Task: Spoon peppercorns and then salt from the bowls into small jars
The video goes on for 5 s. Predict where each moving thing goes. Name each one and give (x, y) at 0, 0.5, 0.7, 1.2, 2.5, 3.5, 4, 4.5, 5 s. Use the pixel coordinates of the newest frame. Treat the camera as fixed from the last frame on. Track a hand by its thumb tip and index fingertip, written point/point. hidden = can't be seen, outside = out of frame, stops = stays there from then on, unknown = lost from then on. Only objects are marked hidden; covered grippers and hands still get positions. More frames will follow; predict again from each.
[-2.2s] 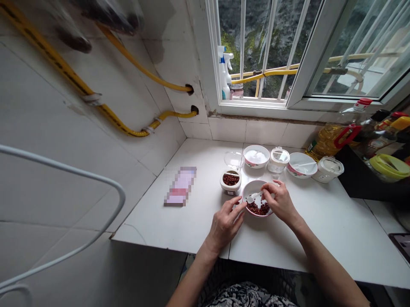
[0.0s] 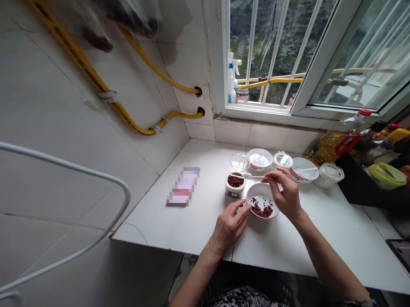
small white plastic spoon: (256, 177) (262, 202) (263, 200) (265, 198) (251, 180) (265, 196) (265, 197) (263, 190) (248, 179)
right hand: (268, 178)/(263, 180) (268, 194)/(266, 201) (271, 191)/(270, 194) (272, 190)/(270, 194) (266, 184)/(261, 185) (273, 189)/(271, 192) (272, 189)/(269, 194) (273, 183)/(271, 186) (261, 187)/(253, 186)

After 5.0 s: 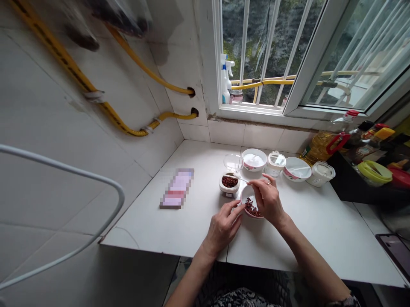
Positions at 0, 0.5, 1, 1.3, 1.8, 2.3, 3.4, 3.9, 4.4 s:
small white plastic spoon: (242, 179) (260, 198) (257, 195) (256, 197) (256, 198) (257, 197) (260, 197) (258, 198) (252, 181)
right hand: (254, 186)/(247, 186) (268, 195)/(265, 201) (264, 190)/(263, 195) (262, 190)/(260, 199) (261, 187)/(261, 194) (262, 189)/(262, 198) (264, 187)/(263, 194) (263, 187)/(262, 194) (264, 176)/(260, 179)

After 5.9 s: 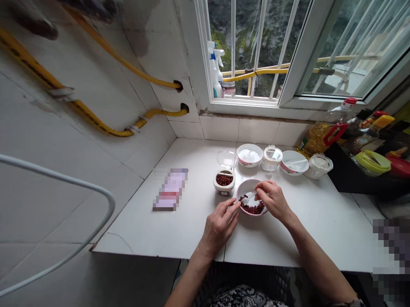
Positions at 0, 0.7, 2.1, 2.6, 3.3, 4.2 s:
small white plastic spoon: (252, 197) (254, 192) (253, 190) (252, 191) (253, 189) (243, 176)
right hand: (259, 189)/(257, 196) (262, 184)/(261, 187) (260, 185)/(256, 189) (259, 184)/(258, 188) (262, 181)/(261, 184) (256, 179)/(251, 179)

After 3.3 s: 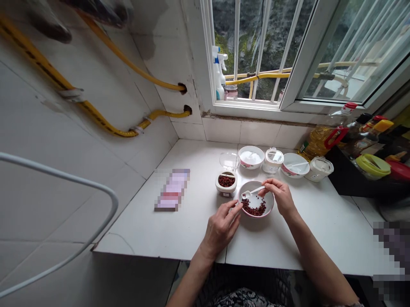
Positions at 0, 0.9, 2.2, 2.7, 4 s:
small white plastic spoon: (254, 191) (245, 177) (254, 188) (238, 179) (255, 190)
right hand: (264, 183)/(262, 186) (258, 180)/(253, 180) (264, 180)/(263, 182) (249, 181)/(244, 182) (263, 183)/(262, 186)

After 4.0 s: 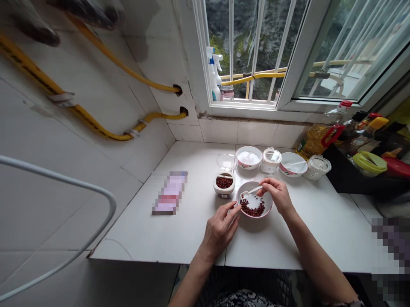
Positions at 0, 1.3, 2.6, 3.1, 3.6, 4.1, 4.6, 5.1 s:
small white plastic spoon: (253, 190) (253, 195) (253, 196) (253, 188) (236, 178) (252, 195) (254, 190) (254, 191)
right hand: (261, 183)/(260, 186) (259, 189)/(256, 194) (260, 190)/(256, 192) (262, 180)/(259, 182) (250, 182)/(242, 182) (257, 189)/(253, 193) (262, 184)/(259, 187) (261, 185)/(257, 189)

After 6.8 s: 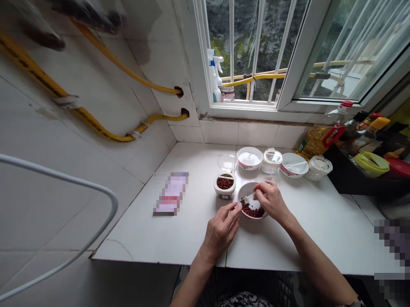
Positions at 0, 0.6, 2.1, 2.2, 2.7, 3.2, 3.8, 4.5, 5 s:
small white plastic spoon: (252, 196) (255, 192) (251, 198) (253, 197) (254, 194) (254, 193) (252, 193) (253, 191) (234, 181)
right hand: (257, 190)/(253, 195) (263, 185)/(260, 187) (258, 192)/(254, 198) (259, 190)/(255, 195) (261, 188)/(258, 191) (262, 186)/(259, 189) (260, 186)/(257, 189) (263, 184)/(260, 187) (247, 184)/(239, 183)

